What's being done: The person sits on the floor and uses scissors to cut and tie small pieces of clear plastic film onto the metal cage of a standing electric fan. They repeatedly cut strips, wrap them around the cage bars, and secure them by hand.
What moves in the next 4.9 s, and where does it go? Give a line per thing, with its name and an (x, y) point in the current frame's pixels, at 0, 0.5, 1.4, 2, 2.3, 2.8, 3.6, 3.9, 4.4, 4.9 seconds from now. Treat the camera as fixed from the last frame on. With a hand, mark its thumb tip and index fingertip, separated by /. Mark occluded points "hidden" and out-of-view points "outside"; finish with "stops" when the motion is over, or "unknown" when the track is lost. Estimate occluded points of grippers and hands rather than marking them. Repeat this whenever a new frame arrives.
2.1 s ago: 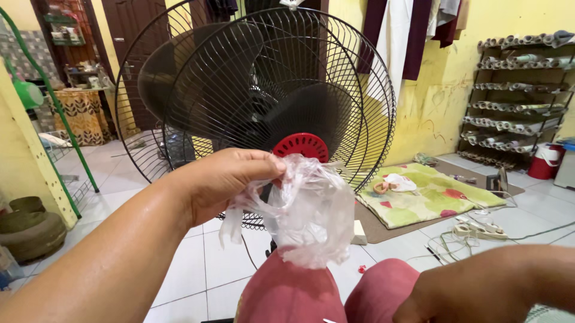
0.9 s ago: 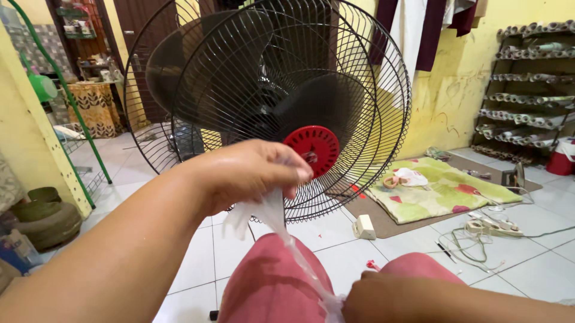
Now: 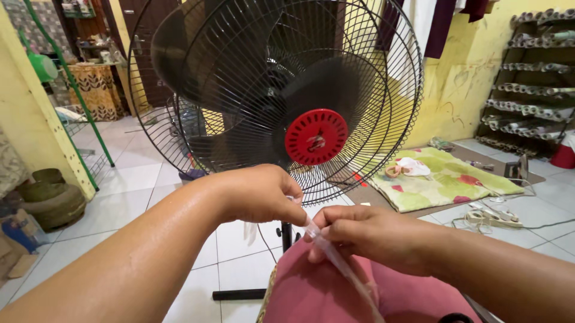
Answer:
clear plastic bag: (334, 257) (345, 268) (362, 277) (364, 281) (364, 282) (370, 265) stops
small clear plastic strip: hidden hidden hidden hidden hidden (288, 131) (314, 142) (299, 144) (283, 167) (298, 179)
black-handled scissors: (455, 319) (438, 278) (418, 229) (371, 225) (371, 222) (398, 281) hidden hidden hidden hidden
left hand: (298, 224)/(281, 222) (312, 233)/(304, 231) (328, 221)/(323, 217) (332, 223)/(328, 216) (333, 223)/(328, 216) (312, 111)/(319, 121) (302, 128)/(301, 130) (292, 146)/(281, 151) (250, 154)/(272, 165) (288, 181)/(283, 206)
right hand: (326, 236)/(313, 244) outside (440, 250)/(424, 235) (392, 247)/(373, 234) (394, 242)/(374, 231) (433, 298)/(393, 273) (354, 177)/(345, 164) (315, 122)/(304, 130) (294, 103)/(286, 111) (297, 117)/(289, 128)

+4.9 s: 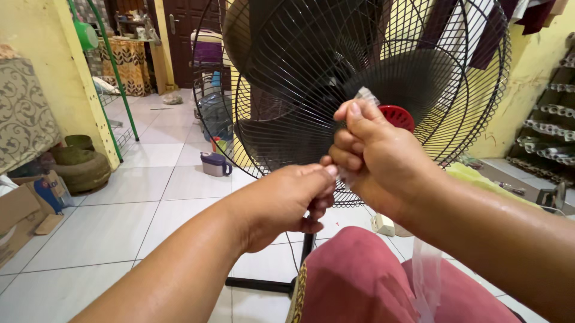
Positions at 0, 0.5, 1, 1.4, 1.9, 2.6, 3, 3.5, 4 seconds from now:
small clear plastic strip: (345, 173) (474, 103) (468, 170) (430, 174) (441, 157) (437, 157) (440, 163) (463, 72) (273, 55)
black standing fan with red hub: (359, 90) (350, 96) (345, 106) (329, 104) (332, 105) (330, 102) (338, 102) (345, 99) (359, 90)
left hand: (333, 173)/(324, 199) (247, 111)/(217, 126) (246, 102)/(230, 115) (213, 57)/(184, 66) (214, 59)/(192, 74) (212, 48)/(191, 71) (230, 35)/(204, 56) (247, 43)/(212, 73) (290, 51)/(238, 74)
right hand: (353, 109)/(344, 118) (457, 123)/(462, 121) (492, 107)/(464, 123) (453, 123)/(440, 129) (466, 91)/(460, 100) (463, 89)/(441, 102) (468, 99)/(447, 110) (467, 72)/(468, 81) (293, 43)/(290, 35)

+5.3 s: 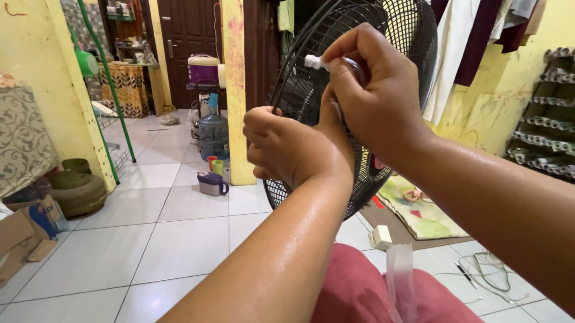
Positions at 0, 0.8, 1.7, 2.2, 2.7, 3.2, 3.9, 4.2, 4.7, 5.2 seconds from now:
small clear plastic strip: (322, 64) (369, 63) (345, 34) (313, 48) (298, 53) (301, 54) (304, 84) hidden hidden hidden
black standing fan with red hub: (355, 108) (383, 107) (379, 121) (376, 118) (365, 117) (366, 115) (370, 111) (370, 115) (364, 109) (361, 107)
left hand: (334, 90)/(272, 112) (347, 103)/(314, 110) (301, 91)/(303, 109) (298, 94)/(298, 111) (278, 119)/(273, 122) (277, 129)/(272, 139) (280, 126)/(276, 138) (285, 127)/(279, 139) (290, 127)/(285, 139) (296, 127)/(290, 140)
right hand: (337, 62)/(333, 62) (384, 66)/(381, 65) (340, 44)/(338, 29) (305, 62)/(311, 56) (299, 59)/(302, 52) (299, 63)/(298, 53) (296, 114)/(297, 102) (293, 116)/(297, 111) (299, 124)/(304, 121) (304, 124)/(306, 117)

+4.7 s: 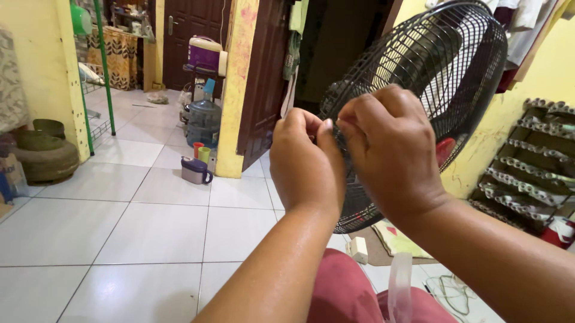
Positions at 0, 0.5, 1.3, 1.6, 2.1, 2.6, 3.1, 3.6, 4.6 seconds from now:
small clear plastic strip: hidden hidden (352, 123) (348, 119) (344, 124) (367, 140) (382, 139) (381, 139) (354, 137)
black standing fan with red hub: (413, 117) (409, 113) (409, 112) (413, 105) (412, 110) (410, 116) (397, 119) (395, 116) (389, 116)
left hand: (328, 122)/(320, 133) (333, 123)/(324, 135) (339, 125)/(333, 136) (339, 124)/(334, 135) (336, 111)/(338, 127) (327, 113)/(322, 127) (330, 112)/(324, 121) (329, 115)/(323, 119) (311, 127)/(302, 126)
right hand: (344, 120)/(350, 117) (350, 121)/(353, 114) (356, 122)/(359, 117) (353, 124)/(356, 117) (346, 121)/(353, 113) (335, 71)/(335, 70) (317, 96)/(312, 108) (312, 100)/(308, 103) (292, 93)/(299, 96)

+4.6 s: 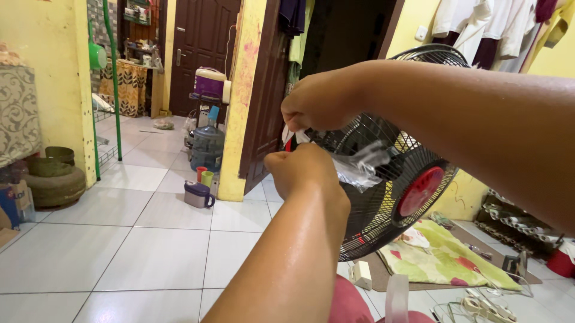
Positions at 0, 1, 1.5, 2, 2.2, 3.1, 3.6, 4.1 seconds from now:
small clear plastic strip: (355, 166) (314, 150) (308, 137) (304, 133) (297, 130) (299, 125) (296, 120) (303, 120)
black standing fan with red hub: (386, 151) (394, 153) (404, 148) (386, 152) stops
left hand: (313, 157)/(305, 156) (294, 130)/(298, 131) (293, 130)/(300, 129) (295, 122)/(302, 120) (288, 125)/(298, 127) (294, 114)/(300, 116) (294, 117)/(286, 114) (307, 133)/(302, 121)
right hand: (294, 127)/(301, 128) (341, 178)/(332, 145) (311, 128)/(308, 122) (314, 140)/(317, 129) (306, 128)/(313, 120) (311, 121)/(306, 118) (303, 116)/(304, 105) (303, 99)/(304, 95)

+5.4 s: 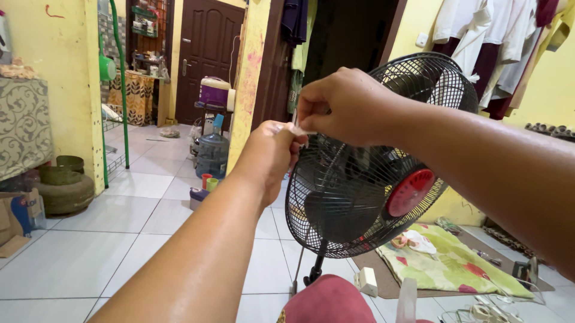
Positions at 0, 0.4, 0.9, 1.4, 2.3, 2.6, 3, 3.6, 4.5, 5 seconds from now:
small clear plastic strip: (293, 129) (287, 133) (287, 135) (284, 135) (296, 137) (300, 140) (301, 142) (303, 147) (299, 143) (299, 124)
left hand: (300, 128)/(301, 135) (299, 134)/(293, 129) (300, 133)/(297, 134) (295, 125)/(292, 135) (297, 138)/(285, 138) (296, 134)/(286, 136) (288, 151)/(282, 151) (288, 150)/(280, 155) (275, 127)/(278, 146) (309, 141)/(302, 132)
right hand: (308, 130)/(308, 125) (305, 143)/(306, 138) (303, 140)/(301, 117) (303, 135)/(302, 132) (304, 148)/(299, 125) (302, 139)/(303, 133) (323, 126)/(321, 132) (333, 137)/(329, 141) (319, 126)/(327, 122) (310, 121)/(314, 116)

